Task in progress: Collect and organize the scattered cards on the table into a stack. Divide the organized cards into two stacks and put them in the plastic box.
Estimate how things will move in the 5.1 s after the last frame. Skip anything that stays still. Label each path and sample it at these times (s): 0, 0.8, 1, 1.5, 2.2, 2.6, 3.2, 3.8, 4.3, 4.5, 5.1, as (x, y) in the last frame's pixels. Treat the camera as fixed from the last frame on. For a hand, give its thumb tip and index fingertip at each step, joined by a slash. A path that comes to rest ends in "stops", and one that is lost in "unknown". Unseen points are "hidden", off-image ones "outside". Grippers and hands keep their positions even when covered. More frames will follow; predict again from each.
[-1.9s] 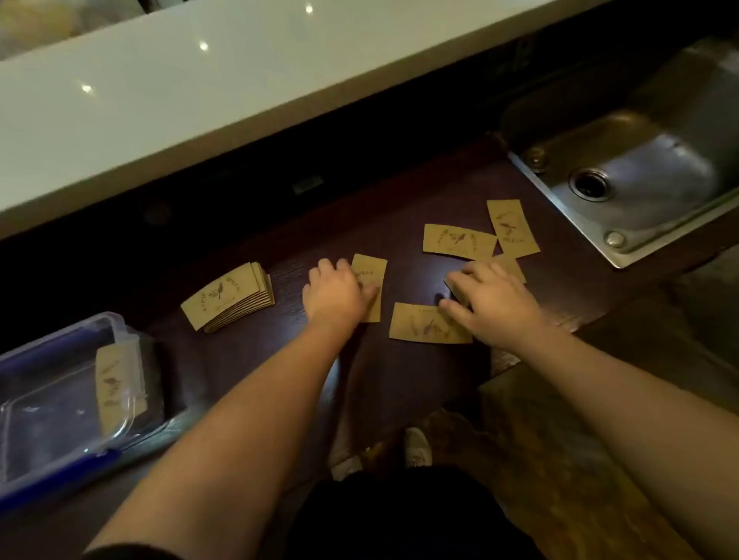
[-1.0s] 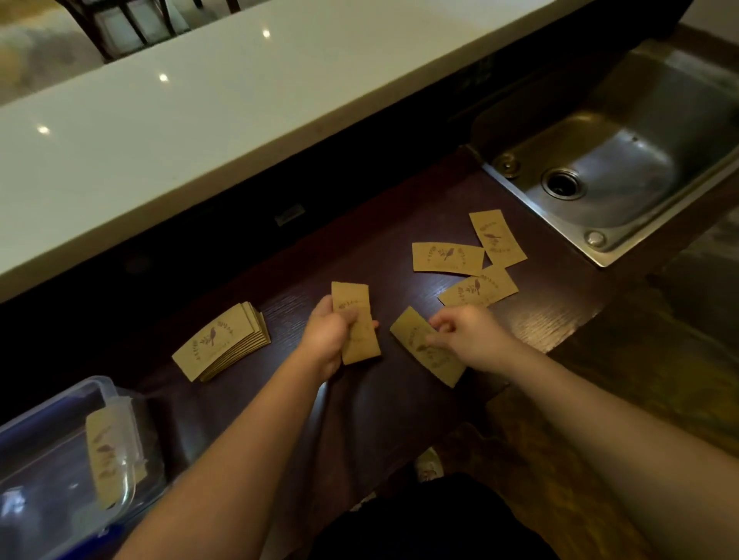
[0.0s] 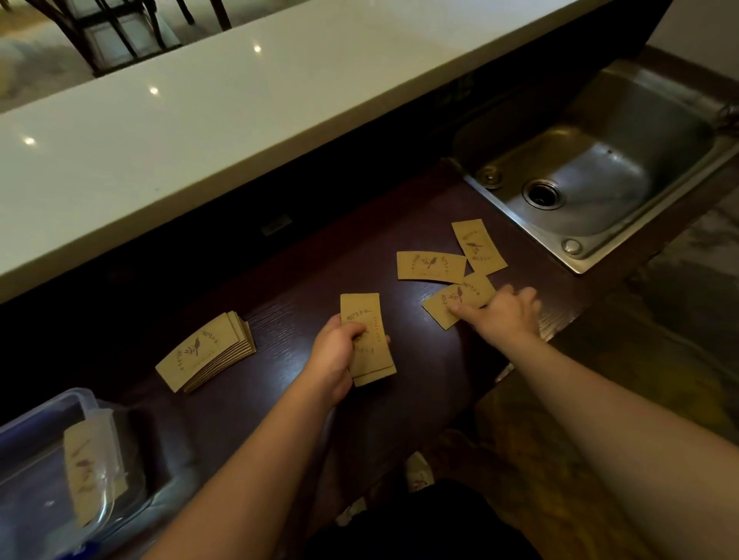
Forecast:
brown printed card: (458, 299) (386, 332) (378, 334) (361, 335) hidden hidden hidden hidden hidden hidden hidden
brown printed card: (431, 267) (431, 267) (431, 267) (421, 271) (385, 325) (373, 345) (364, 342) hidden hidden hidden hidden
brown printed card: (478, 246) (478, 246) (478, 246) (478, 246) (478, 246) (478, 246) (477, 247) (355, 333) (301, 384) (266, 397) (186, 345)
left hand: (361, 327)/(365, 314) (369, 299)/(393, 307) (376, 319)/(380, 308) (356, 324)/(363, 314) (351, 307)/(385, 312) (372, 335)/(378, 325) (360, 334)/(365, 321) (321, 314)/(357, 322) (305, 376)/(312, 353) (274, 386)/(279, 362) (162, 354)/(123, 361)
right hand: (453, 302)/(504, 295) (398, 302)/(394, 286) (378, 301)/(381, 285) (435, 294)/(460, 274) (387, 288)/(384, 278) (393, 280)/(396, 280) (473, 268)/(502, 259) (366, 349)/(372, 350) (309, 358)/(318, 333) (280, 372)/(267, 369) (207, 335)/(212, 336)

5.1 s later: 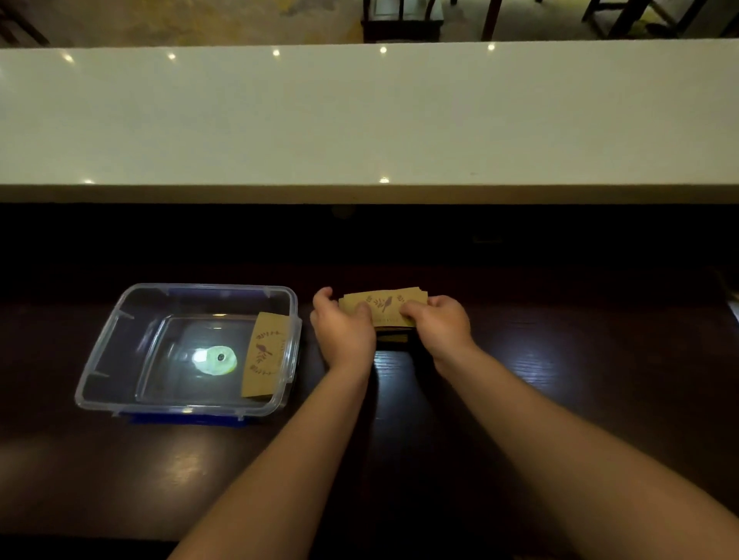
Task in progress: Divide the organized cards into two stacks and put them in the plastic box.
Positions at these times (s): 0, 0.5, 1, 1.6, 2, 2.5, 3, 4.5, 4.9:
stack of brown cards: (387, 327) (386, 317) (396, 341) (427, 367) (433, 365) (435, 360) (437, 360) (178, 317) (205, 352)
left hand: (360, 301)/(327, 287) (373, 310)/(339, 301) (386, 339)/(357, 309) (411, 389)/(393, 338) (414, 391)/(390, 342) (413, 380)/(396, 335) (420, 384)/(400, 335) (178, 318)/(195, 311) (208, 348)/(215, 346)
right hand: (402, 309)/(403, 311) (395, 320)/(404, 313) (408, 353)/(421, 331) (443, 389)/(447, 337) (440, 390)/(455, 331) (447, 381)/(455, 333) (453, 377)/(472, 309) (249, 302)/(260, 291) (285, 340)/(312, 324)

